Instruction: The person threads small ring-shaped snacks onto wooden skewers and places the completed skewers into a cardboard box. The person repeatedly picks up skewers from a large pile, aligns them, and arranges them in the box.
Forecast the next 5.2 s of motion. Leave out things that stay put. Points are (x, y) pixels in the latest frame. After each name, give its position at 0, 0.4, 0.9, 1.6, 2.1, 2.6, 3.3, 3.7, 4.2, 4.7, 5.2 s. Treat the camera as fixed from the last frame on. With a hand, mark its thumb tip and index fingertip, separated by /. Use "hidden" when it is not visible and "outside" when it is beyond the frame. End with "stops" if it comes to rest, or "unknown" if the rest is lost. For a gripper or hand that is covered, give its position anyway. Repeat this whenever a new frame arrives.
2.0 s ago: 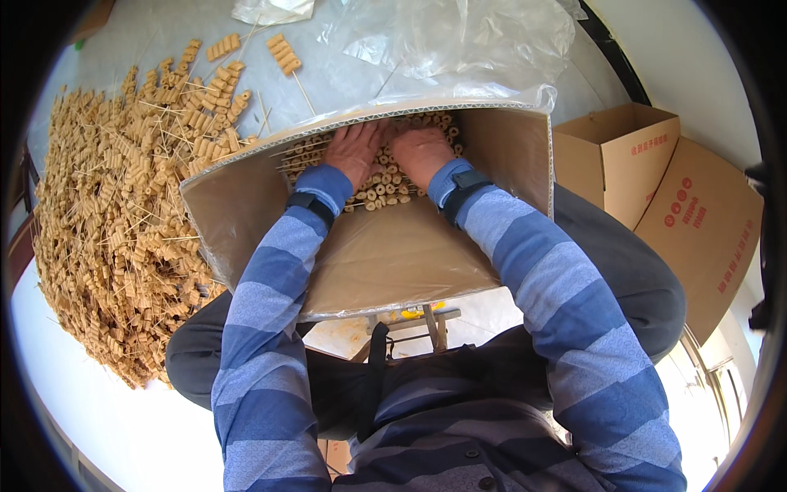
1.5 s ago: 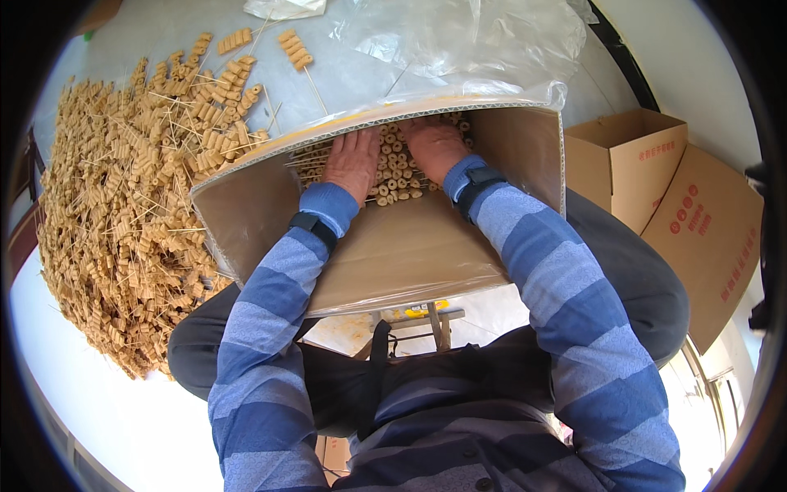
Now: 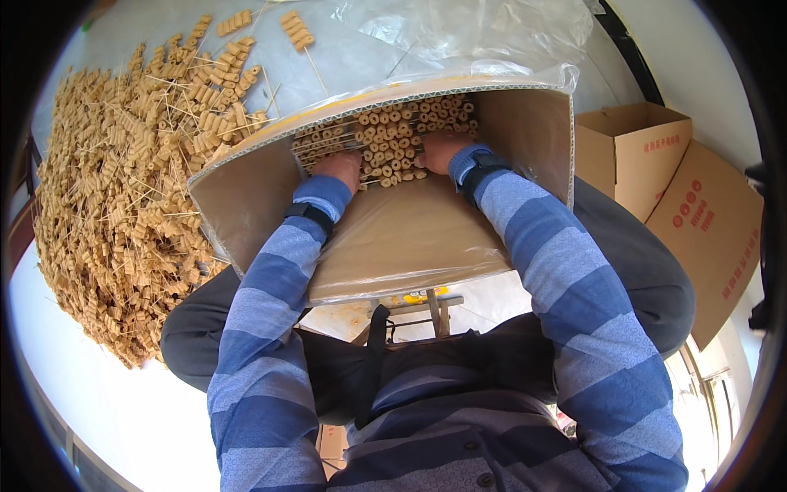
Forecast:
right hand: (416, 161)/(432, 151) (416, 157)/(428, 152) (421, 156)/(431, 154) (413, 147)/(425, 144) (420, 177)/(427, 162) (423, 172)/(435, 160) (412, 169)/(426, 158) (402, 162)/(430, 174) (407, 166)/(433, 166) (421, 153)/(433, 167) (422, 148)/(431, 158)

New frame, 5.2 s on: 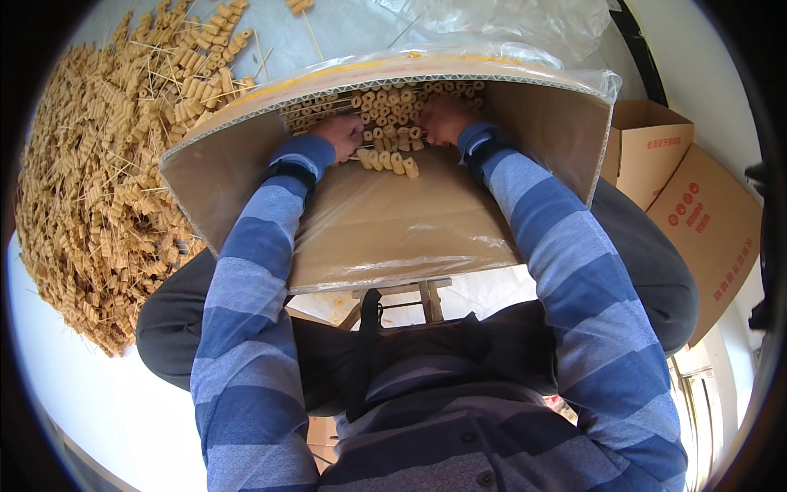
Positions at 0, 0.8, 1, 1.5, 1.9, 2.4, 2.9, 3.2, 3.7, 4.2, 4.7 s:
single ring snack skewer: (387, 162) (400, 151) (398, 153) (394, 155) (415, 164) (424, 163) (419, 162) (412, 162) (400, 155) stops
left hand: (360, 139)/(356, 137) (362, 140)/(359, 136) (363, 140)/(359, 135) (359, 152)/(358, 149) (366, 156)/(361, 156) (366, 153)/(358, 147) (363, 150)/(363, 147) (367, 148)/(363, 146) (370, 146)/(363, 146) (368, 149)/(359, 148) (364, 150)/(358, 148)
right hand: (419, 123)/(428, 133) (421, 155)/(443, 149) (421, 156)/(438, 145) (424, 146)/(424, 145) (449, 153)/(451, 154) (452, 153)/(452, 153) (448, 158)/(449, 159) (444, 162)/(441, 161) (427, 153)/(432, 147) (426, 152)/(440, 146) (425, 147)/(435, 138)

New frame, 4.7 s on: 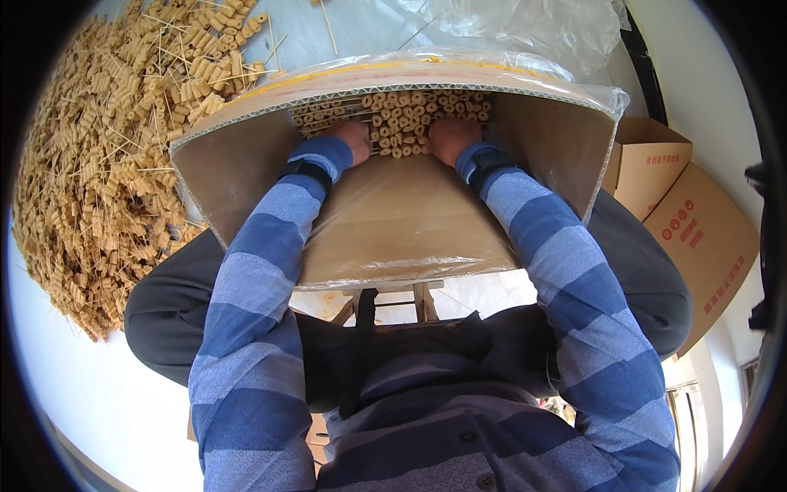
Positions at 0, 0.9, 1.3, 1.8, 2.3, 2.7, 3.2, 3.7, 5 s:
plastic-lined open cardboard box: (397, 172) (397, 172) (397, 172) (387, 124) (334, 175) (322, 145) (372, 106) (388, 100) (413, 93)
bunch of ring snack skewers: hidden hidden hidden hidden hidden hidden hidden (178, 140) (140, 151)
left hand: (368, 146)/(361, 144) (397, 93)/(376, 97) (388, 143)/(377, 133) (148, 141)/(162, 129) (242, 279)/(249, 275) (182, 180)/(202, 173) (185, 132)/(201, 134) (205, 127)/(214, 130) (158, 144)/(157, 147)
right hand: (429, 147)/(439, 139) (422, 97)/(436, 115) (425, 90)/(449, 105) (448, 142)/(476, 153) (416, 292)/(440, 291) (384, 296)/(405, 292) (411, 268)/(430, 265) (411, 264)/(427, 260) (394, 275)/(412, 266)

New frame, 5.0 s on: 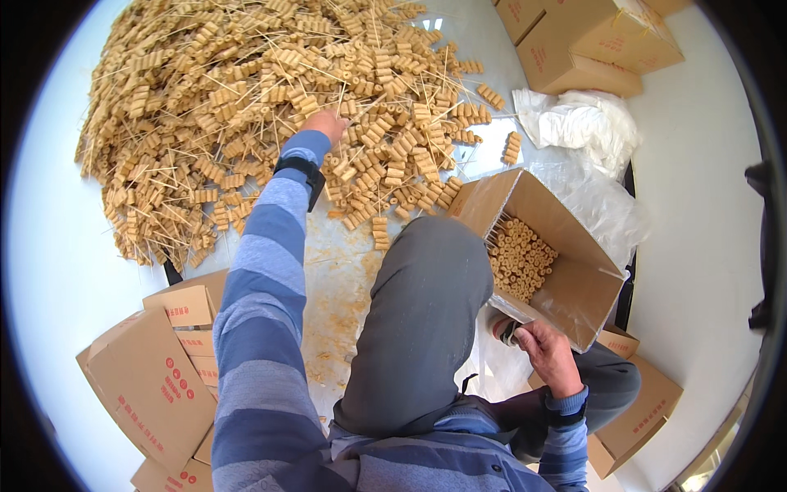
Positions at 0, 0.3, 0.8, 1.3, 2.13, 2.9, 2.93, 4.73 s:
plastic-lined open cardboard box: (536, 255) (543, 256) (554, 254) stops
bunch of ring snack skewers: (322, 105) (263, 97) (428, 299) (562, 384) (595, 316) (643, 309) (638, 305) (566, 377)
left hand: (343, 122)/(332, 121) (275, 89)/(278, 94) (381, 341)/(372, 312) (499, 411)/(506, 398) (508, 384)/(505, 371) (376, 224)/(371, 223) (378, 226)/(369, 225) (528, 456)/(506, 329)
right hand: (520, 334)/(523, 335) (518, 347)/(517, 350) (477, 376)/(446, 323) (521, 412)/(504, 372) (560, 358)/(536, 345) (606, 321)/(586, 319) (601, 318)/(581, 318) (537, 416)/(510, 422)

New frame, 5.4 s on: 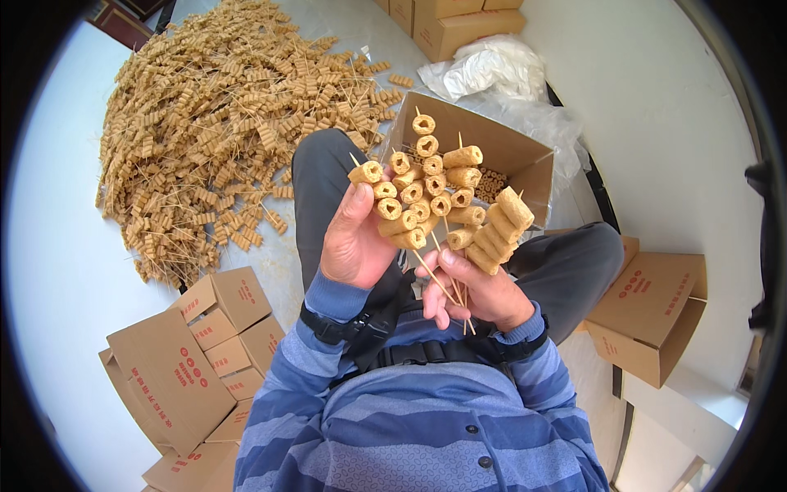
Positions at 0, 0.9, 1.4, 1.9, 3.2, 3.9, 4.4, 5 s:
bunch of ring snack skewers: (437, 203) (432, 211) (438, 213) (416, 220) (392, 213) (361, 213) (396, 217) (376, 189)
left hand: (359, 182)/(389, 160) (376, 199)/(407, 169) (343, 200)/(392, 196) (338, 192)/(385, 170) (333, 194)/(393, 162) (309, 205)/(376, 161) (338, 210)/(401, 172) (340, 188)/(396, 155)
right hand: (447, 249)/(418, 270) (439, 243)/(423, 263) (478, 227)/(454, 247) (433, 265)/(416, 288) (442, 239)/(441, 229) (443, 245)/(426, 242) (441, 244)/(425, 278) (426, 254)/(414, 227)

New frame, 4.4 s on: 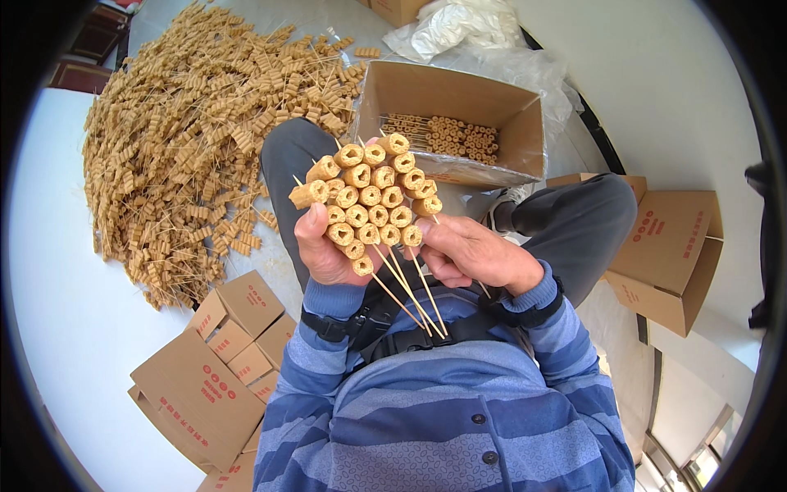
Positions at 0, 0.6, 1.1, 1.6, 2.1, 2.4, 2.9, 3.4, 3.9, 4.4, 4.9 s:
bunch of ring snack skewers: (369, 199) (340, 174) (357, 141) (362, 97) (417, 137) (413, 149) hidden hidden hidden hidden hidden
bunch of ring snack skewers: hidden hidden hidden hidden hidden hidden hidden hidden hidden (317, 156) (281, 138)
left hand: (299, 207)/(367, 148) (296, 184)/(359, 131) (332, 154)/(372, 113) (336, 108)/(353, 80) (209, 142)/(214, 128) (223, 147)/(227, 146) (293, 189)/(288, 184) (332, 194)/(325, 189) (342, 159)/(343, 149) (341, 156)/(340, 155) (302, 145)/(302, 148)
right hand: (424, 220)/(415, 258) (410, 233)/(395, 204) (353, 195)/(386, 104) (369, 140)/(386, 72) (426, 154)/(428, 113) (412, 170)/(409, 135) (414, 182)/(405, 149) (421, 160)/(414, 135) (455, 153)/(450, 132) (459, 160)/(453, 141) (445, 145)/(440, 127)

